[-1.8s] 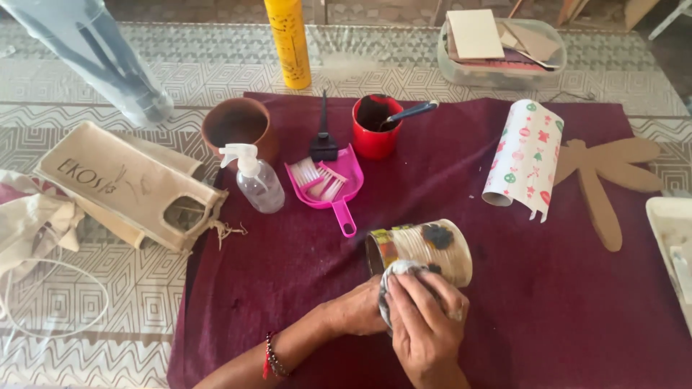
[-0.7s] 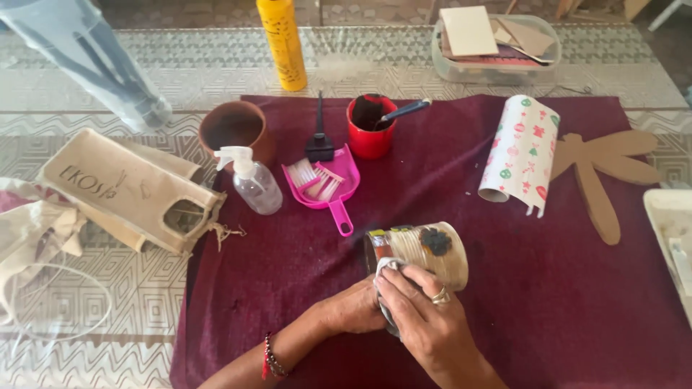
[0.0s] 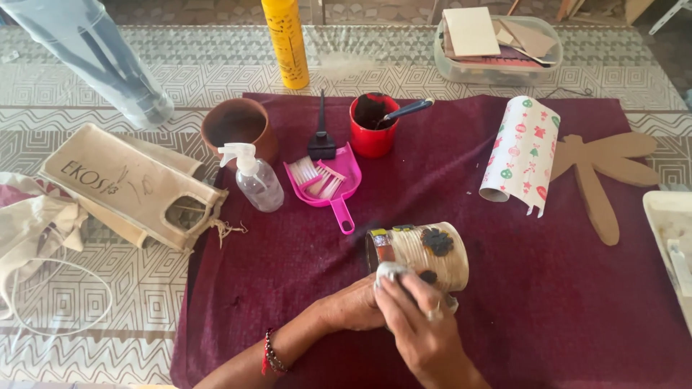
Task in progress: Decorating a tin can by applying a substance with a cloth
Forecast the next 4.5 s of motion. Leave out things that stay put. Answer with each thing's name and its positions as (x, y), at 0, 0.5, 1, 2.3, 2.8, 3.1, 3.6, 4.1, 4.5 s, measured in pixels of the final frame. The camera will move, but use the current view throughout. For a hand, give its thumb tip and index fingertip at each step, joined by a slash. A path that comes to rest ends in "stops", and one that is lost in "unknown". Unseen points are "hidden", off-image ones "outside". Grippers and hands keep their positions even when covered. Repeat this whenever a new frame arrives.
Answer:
left hand: (405, 303)/(416, 299) (404, 304)/(418, 301) (402, 303)/(415, 301) (392, 304)/(419, 282) (393, 299)/(415, 285) (394, 300)/(426, 280) (394, 310)/(419, 292) (394, 308)/(421, 289) (389, 305)/(403, 297)
right hand: (386, 307)/(377, 287) (387, 307)/(375, 292) (390, 304)/(383, 291) (385, 301)/(378, 288) (379, 286)/(371, 274) (386, 308)/(378, 297) (391, 290)/(383, 285) (388, 293)/(387, 290) (393, 291)/(391, 284)

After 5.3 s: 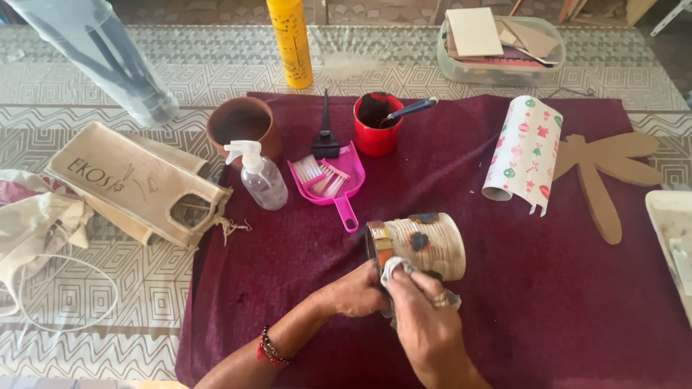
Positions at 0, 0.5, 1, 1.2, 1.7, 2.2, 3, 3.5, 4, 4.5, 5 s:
stained grey-white cloth: (396, 270) (398, 272) (427, 287) (383, 252) (389, 255) (381, 250) (391, 256) (392, 249) (390, 251) (467, 298) (526, 291)
left hand: (395, 304)/(418, 286) (396, 304)/(421, 285) (413, 296)/(421, 268) (416, 299)/(424, 270) (417, 295)/(425, 266) (416, 287)/(423, 257) (416, 289)/(425, 258) (418, 291)/(427, 260) (416, 289)/(424, 256) (399, 305)/(416, 258) (405, 287)/(415, 260)
right hand: (387, 279)/(391, 277) (392, 289)/(391, 279) (425, 274)/(455, 258) (380, 259)/(379, 246) (394, 272)/(385, 254) (384, 262)/(378, 245) (388, 276)/(388, 251) (400, 273)/(388, 247) (395, 274)/(385, 246) (487, 290)/(494, 277) (549, 257)/(550, 254)

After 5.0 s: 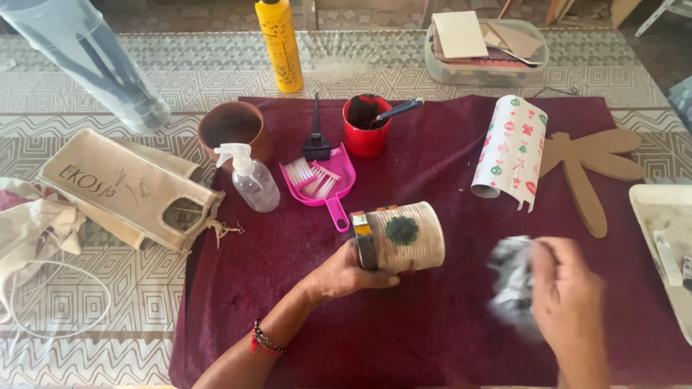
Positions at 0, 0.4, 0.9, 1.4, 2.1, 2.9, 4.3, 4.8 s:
stained grey-white cloth: (514, 284) (468, 271) (454, 296) (458, 305) (422, 263) (391, 248) (389, 246) (389, 268)
left hand: (396, 283)/(406, 256) (396, 289)/(406, 271) (396, 279)/(404, 267) (397, 274)/(401, 263) (399, 283)/(399, 279) (400, 282)/(394, 280) (403, 277)/(393, 283) (406, 288)/(412, 278)
right hand: (535, 250)/(536, 247) (494, 273)/(487, 268) (457, 307)/(467, 271) (469, 339)/(465, 305) (436, 267)/(431, 271) (376, 258)/(392, 260) (380, 248)/(393, 255) (390, 274)/(381, 253)

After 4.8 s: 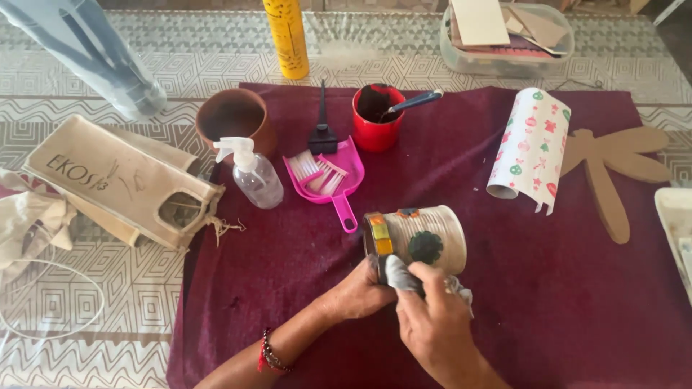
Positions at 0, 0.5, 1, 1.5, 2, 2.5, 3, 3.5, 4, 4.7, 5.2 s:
decorated cream tin can: (417, 241) (414, 238) (415, 241) (415, 240) (415, 243) (414, 238) (415, 242) (415, 241) (415, 236) (415, 256) (411, 249)
stained grey-white cloth: (402, 277) (394, 275) (399, 282) (392, 267) (399, 284) (383, 251) (387, 274) (380, 264) (391, 243) (429, 281) (405, 260)
left hand: (418, 295)/(423, 283) (417, 292)/(424, 278) (416, 296)/(424, 282) (416, 292)/(424, 275) (417, 297)/(426, 280) (415, 293)/(425, 275) (414, 290)/(423, 270) (412, 291)/(422, 269) (411, 294)/(422, 271) (411, 304)/(419, 265) (403, 296)/(385, 294)
right hand: (402, 283)/(394, 261) (388, 283)/(386, 256) (394, 282)/(392, 270) (395, 279)/(387, 253) (397, 284)/(394, 282) (388, 276)/(377, 243) (399, 278)/(380, 266) (394, 278)/(373, 258) (401, 264)/(387, 253) (440, 283)/(429, 286) (412, 274)/(395, 249)

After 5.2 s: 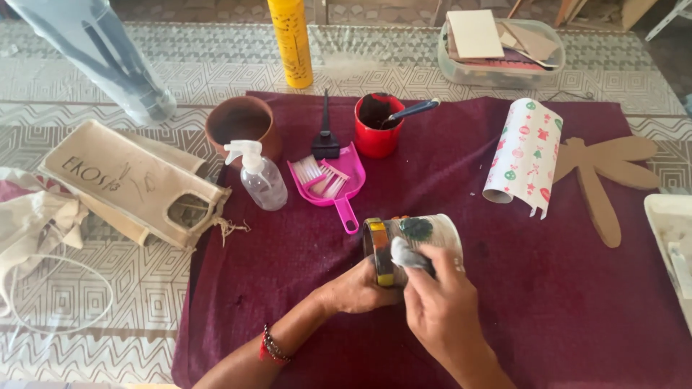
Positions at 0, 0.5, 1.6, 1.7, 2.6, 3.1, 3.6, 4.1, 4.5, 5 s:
stained grey-white cloth: (409, 256) (390, 263) (384, 261) (386, 282) (381, 268) (386, 290) (378, 260) (387, 281) (380, 255) (388, 265)
left hand: (406, 293)/(389, 291) (402, 294)/(391, 292) (399, 296)/(401, 295) (399, 294)/(401, 293) (395, 291)/(406, 291) (406, 294)/(409, 290) (401, 293)/(404, 288) (404, 291)/(410, 285) (405, 291)/(413, 284) (402, 289)/(407, 278)
right hand: (416, 270)/(399, 245) (391, 265)/(387, 267) (391, 273)/(380, 247) (389, 288)/(381, 275) (372, 272)/(375, 262) (374, 301)/(383, 287) (364, 277)/(373, 262) (369, 301)/(386, 282) (364, 284)/(375, 249) (368, 287)/(380, 254)

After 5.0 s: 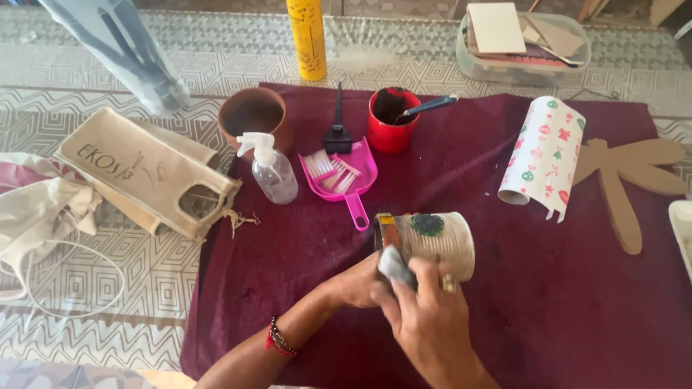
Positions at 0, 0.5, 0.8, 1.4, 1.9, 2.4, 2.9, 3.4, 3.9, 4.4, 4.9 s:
decorated cream tin can: (426, 246) (429, 251) (430, 249) (432, 252) (416, 238) (414, 237) (415, 235) (415, 235) (425, 234) (417, 195) (420, 199)
stained grey-white cloth: (396, 267) (396, 288) (394, 236) (392, 236) (417, 324) (384, 261) (377, 254) (385, 258) (426, 280) (415, 288) (486, 281)
left hand: (410, 291)/(415, 280) (401, 282)/(408, 266) (414, 296)/(424, 275) (401, 296)/(400, 304) (409, 288)/(425, 248) (390, 284)/(400, 273) (398, 279)/(417, 263) (393, 286)/(414, 263) (368, 216)/(426, 221) (351, 170)/(411, 170) (359, 155)/(418, 165)
right hand: (375, 288)/(389, 255) (375, 318)/(394, 292) (351, 269)/(392, 231) (345, 278)/(397, 242) (415, 333)/(427, 324) (386, 264)/(377, 245) (382, 259)/(373, 236) (398, 270)/(384, 241) (420, 283)/(438, 268) (434, 299)/(427, 278) (515, 295)/(524, 268)

